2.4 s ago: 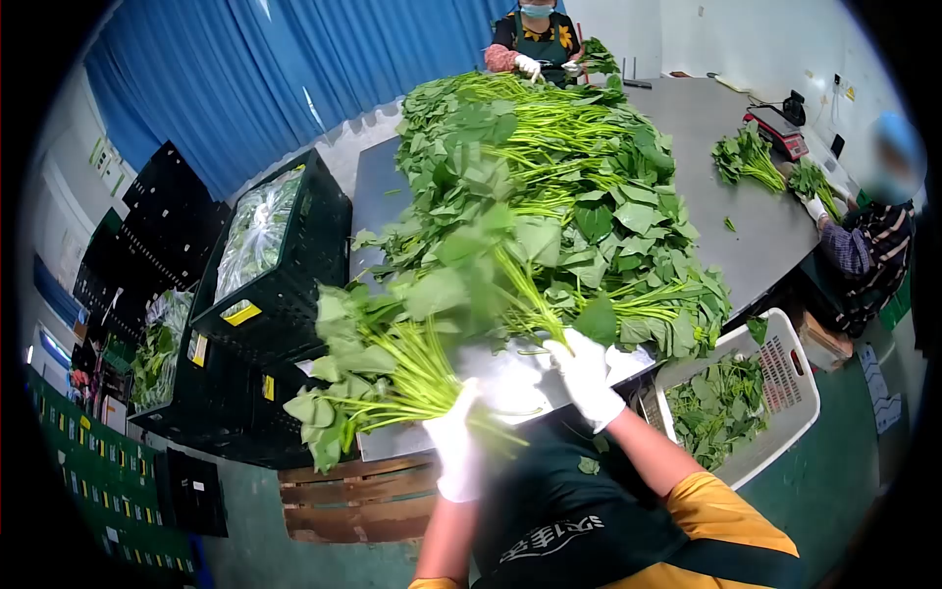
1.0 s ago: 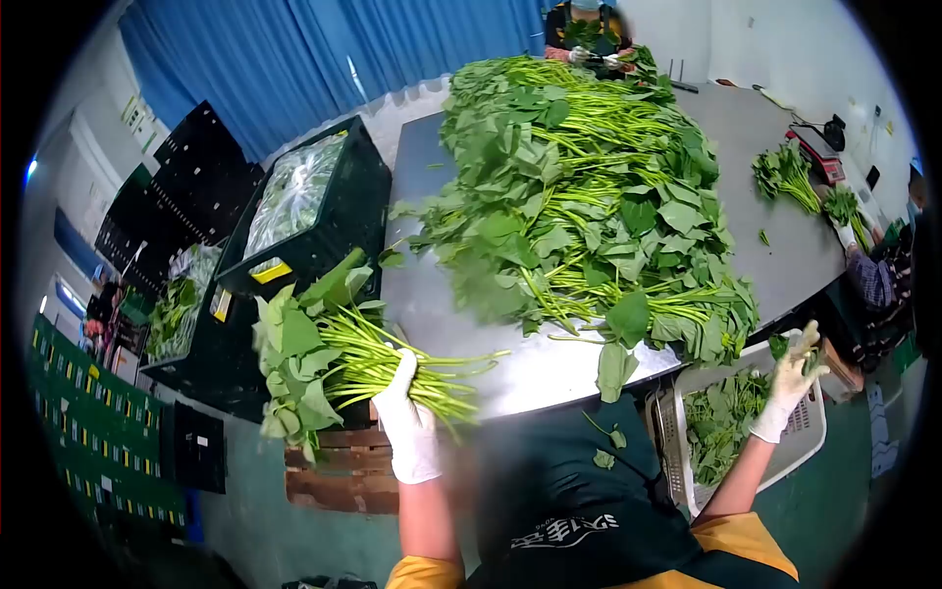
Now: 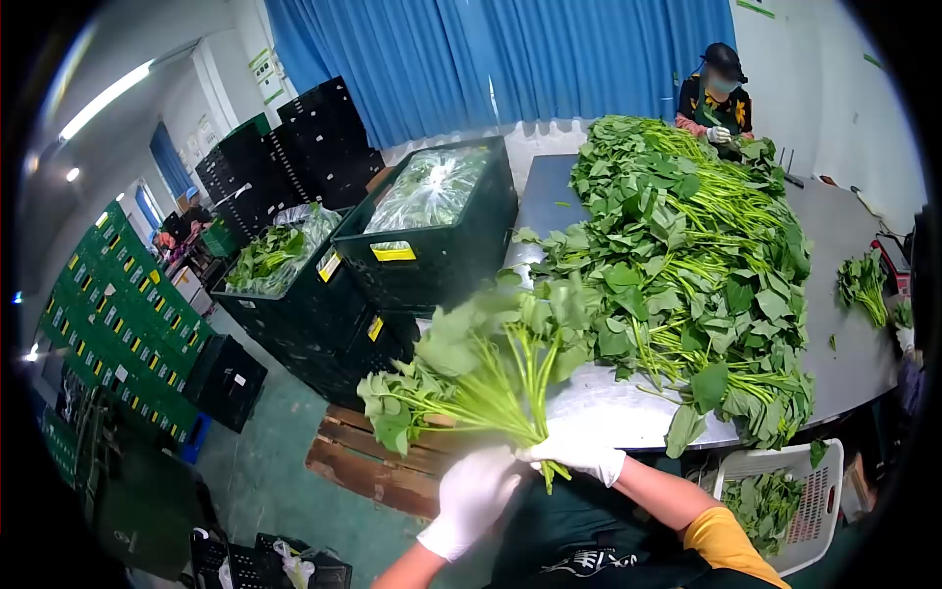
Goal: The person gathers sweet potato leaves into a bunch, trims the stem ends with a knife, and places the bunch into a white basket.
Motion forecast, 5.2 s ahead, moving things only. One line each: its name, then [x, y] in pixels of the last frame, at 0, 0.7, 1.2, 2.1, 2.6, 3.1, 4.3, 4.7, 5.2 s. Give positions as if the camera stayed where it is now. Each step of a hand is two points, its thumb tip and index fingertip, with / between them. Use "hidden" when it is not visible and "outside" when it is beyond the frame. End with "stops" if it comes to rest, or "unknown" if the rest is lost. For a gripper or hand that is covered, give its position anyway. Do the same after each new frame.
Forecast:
bunch of sweet potato leaves: [478, 375] [462, 517] [622, 488] [687, 515] [544, 400] [609, 349] [842, 317] stops
wooden-handled knife: hidden [510, 366] [733, 434] [751, 576] [601, 397] hidden [571, 380] stops
left hand: [520, 480]/[516, 453] [472, 467]/[469, 457] [688, 441]/[685, 436] [765, 487]/[767, 476] [618, 414]/[655, 367] [723, 411]/[758, 380] [585, 439]/[582, 412] [592, 421]/[606, 401] [593, 410]/[600, 395]
right hand: [519, 452]/[521, 454] [512, 389]/[525, 379] [727, 452]/[738, 441] [736, 585]/[735, 588] [632, 422]/[630, 405] [684, 433]/[687, 422] [697, 491]/[699, 476] [751, 502]/[758, 501] [749, 430]/[738, 423]

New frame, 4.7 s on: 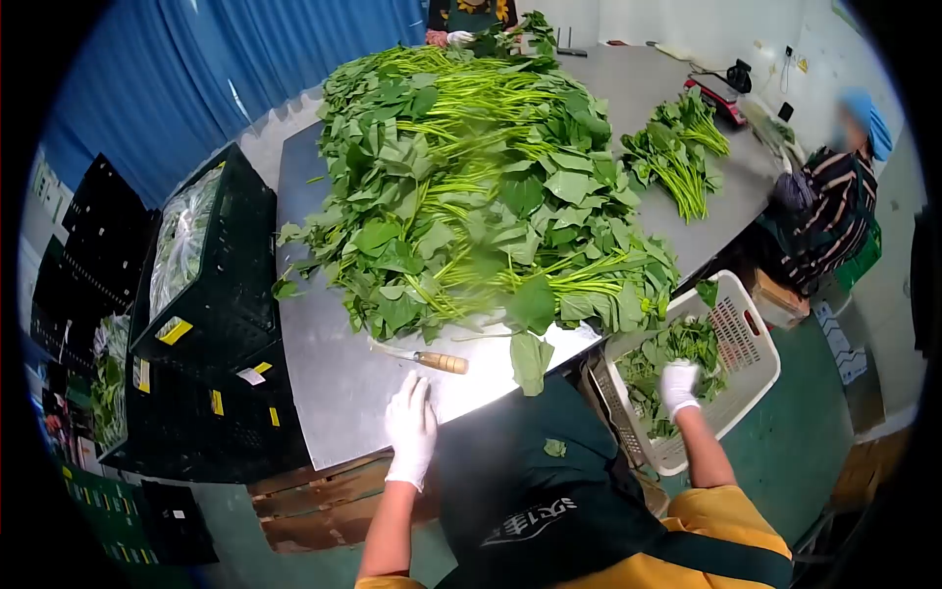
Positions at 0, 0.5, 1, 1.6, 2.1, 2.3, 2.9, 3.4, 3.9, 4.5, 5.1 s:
bunch of sweet potato leaves: hidden hidden hidden hidden hidden hidden hidden hidden [459, 236] [448, 299] [360, 333]
large loose bundle of sweet potato leaves: [611, 283] [611, 283] [611, 283] [632, 275] [565, 123] [438, 210] [386, 275] stops
left hand: [424, 404]/[424, 380] [421, 390]/[418, 372] [592, 315]/[584, 248] [633, 292]/[634, 264] [551, 210]/[531, 189] [446, 254]/[441, 253] [408, 322]/[398, 318] [454, 398]/[443, 378] [451, 421]/[442, 405] [460, 366]/[460, 351] [411, 371]/[409, 367]
right hand: [660, 376]/[668, 372] [608, 332]/[592, 325] [627, 298]/[596, 302] [670, 297]/[651, 289] [635, 257]/[655, 202] [586, 316]/[581, 282] [594, 363]/[614, 328] [488, 340]/[492, 324] [519, 298]/[509, 314] [496, 421]/[488, 427] [628, 335]/[612, 333]

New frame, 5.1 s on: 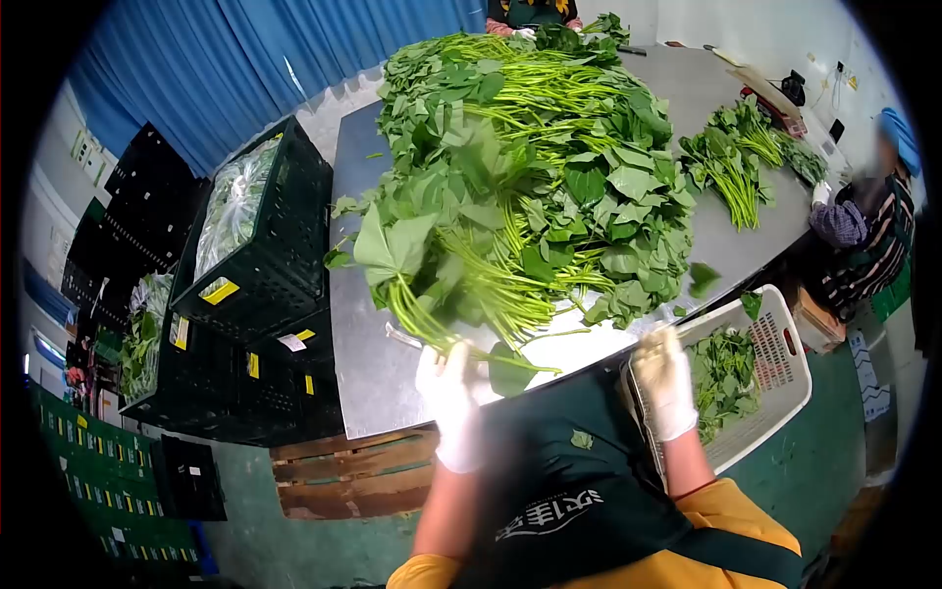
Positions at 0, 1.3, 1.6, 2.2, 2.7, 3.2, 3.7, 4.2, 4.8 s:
bunch of sweet potato leaves: [417, 302] [402, 344] [436, 292] [454, 255] [501, 267] [448, 288] [414, 309] [340, 338] [313, 401]
left hand: [463, 343]/[461, 340] [485, 351]/[485, 345] [453, 368]/[443, 360] [483, 320]/[489, 312] [534, 323]/[534, 314] [515, 330]/[502, 326] [480, 336]/[464, 330] [370, 356]/[385, 359] [374, 380]/[394, 373]
right hand: [675, 331]/[660, 328] [704, 321]/[688, 320] [572, 303]/[576, 283] [576, 327]/[561, 337] [545, 372]/[533, 360] [627, 336]/[624, 336] [570, 356]/[554, 340] [715, 298]/[706, 289] [514, 308]/[517, 318]

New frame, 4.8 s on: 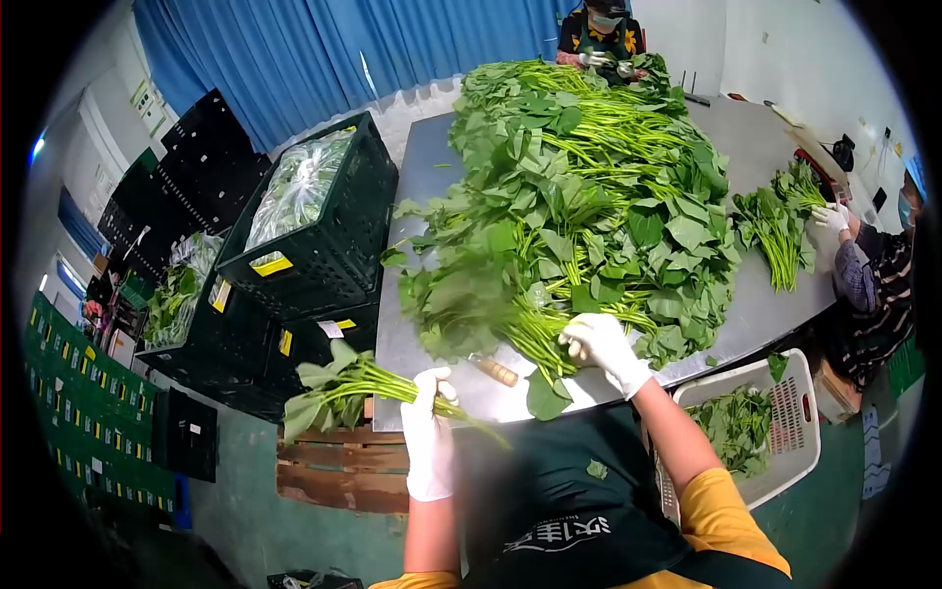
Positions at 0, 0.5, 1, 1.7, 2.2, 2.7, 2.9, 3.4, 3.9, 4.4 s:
bunch of sweet potato leaves: [361, 386] [450, 349] [430, 359] [472, 333] [353, 388] [367, 413] [372, 413] [378, 417] [391, 409] [410, 394]
large loose bundle of sweet potato leaves: [486, 312] [486, 312] [486, 312] [486, 312] [486, 312] [486, 312] [486, 312] [464, 320] [519, 247] [580, 263]
left hand: [426, 376]/[446, 373] [501, 360]/[510, 353] [518, 381]/[515, 379] [535, 397]/[536, 378] [419, 393]/[414, 379] [457, 406]/[469, 402] [463, 403]/[475, 398] [473, 409]/[488, 404] [481, 408]/[493, 402] [502, 402]/[512, 397]
right hand: [566, 333]/[567, 343] [583, 381]/[563, 393] [600, 390]/[591, 381] [588, 402]/[569, 392] [752, 348]/[732, 315] [571, 323]/[571, 316] [556, 347]/[570, 343] [534, 369]/[544, 328] [584, 316]/[571, 306] [585, 360]/[589, 352]

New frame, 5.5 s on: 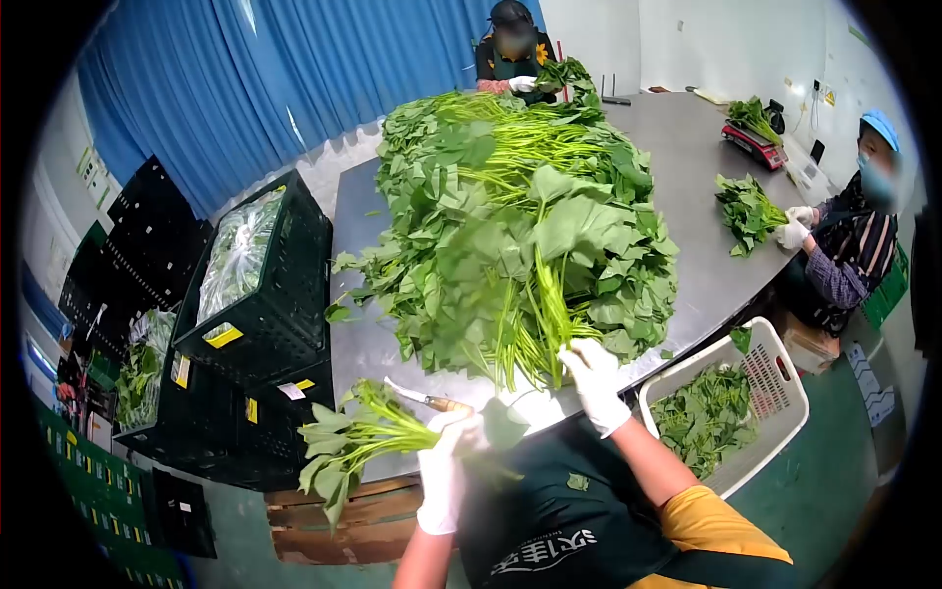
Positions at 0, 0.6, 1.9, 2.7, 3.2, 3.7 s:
bunch of sweet potato leaves: [368, 434] [415, 333] [442, 375] [430, 393] [330, 419] [392, 405]
left hand: [463, 424]/[466, 414] [475, 357]/[475, 349] [503, 408]/[504, 401] [506, 412]/[506, 410] [405, 419]/[398, 417] [436, 401]/[435, 402]
right hand: [563, 356]/[567, 349] [514, 386]/[497, 369] [544, 418]/[528, 423] [581, 410]/[575, 408] [520, 389]/[528, 375] [543, 350]/[550, 348]

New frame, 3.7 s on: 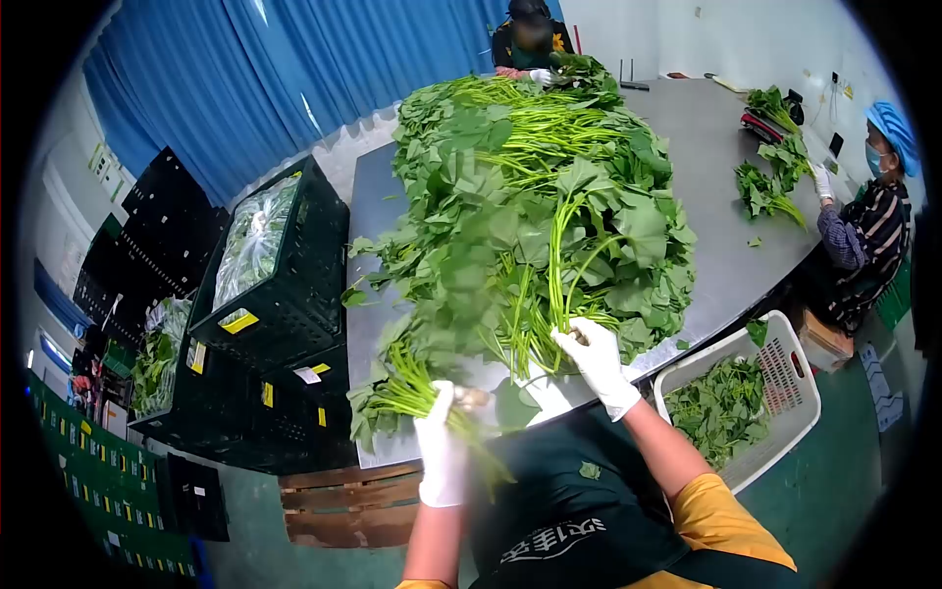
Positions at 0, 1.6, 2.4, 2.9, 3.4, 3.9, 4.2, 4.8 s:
bunch of sweet potato leaves: [405, 390] [361, 338] [353, 368] [399, 356] [430, 362] [416, 359] [333, 379] [365, 368]
left hand: [449, 387]/[448, 388] [422, 354]/[418, 349] [416, 390]/[407, 384] [465, 379]/[455, 368] [479, 382]/[471, 372] [495, 389]/[480, 372] [407, 393]/[391, 376] [445, 383]/[428, 373]
right hand: [558, 337]/[565, 335] [662, 342]/[662, 330] [510, 374]/[521, 372] [528, 410]/[532, 408] [513, 414]/[519, 402] [552, 404]/[547, 398] [635, 343]/[622, 330] [507, 361]/[522, 364]

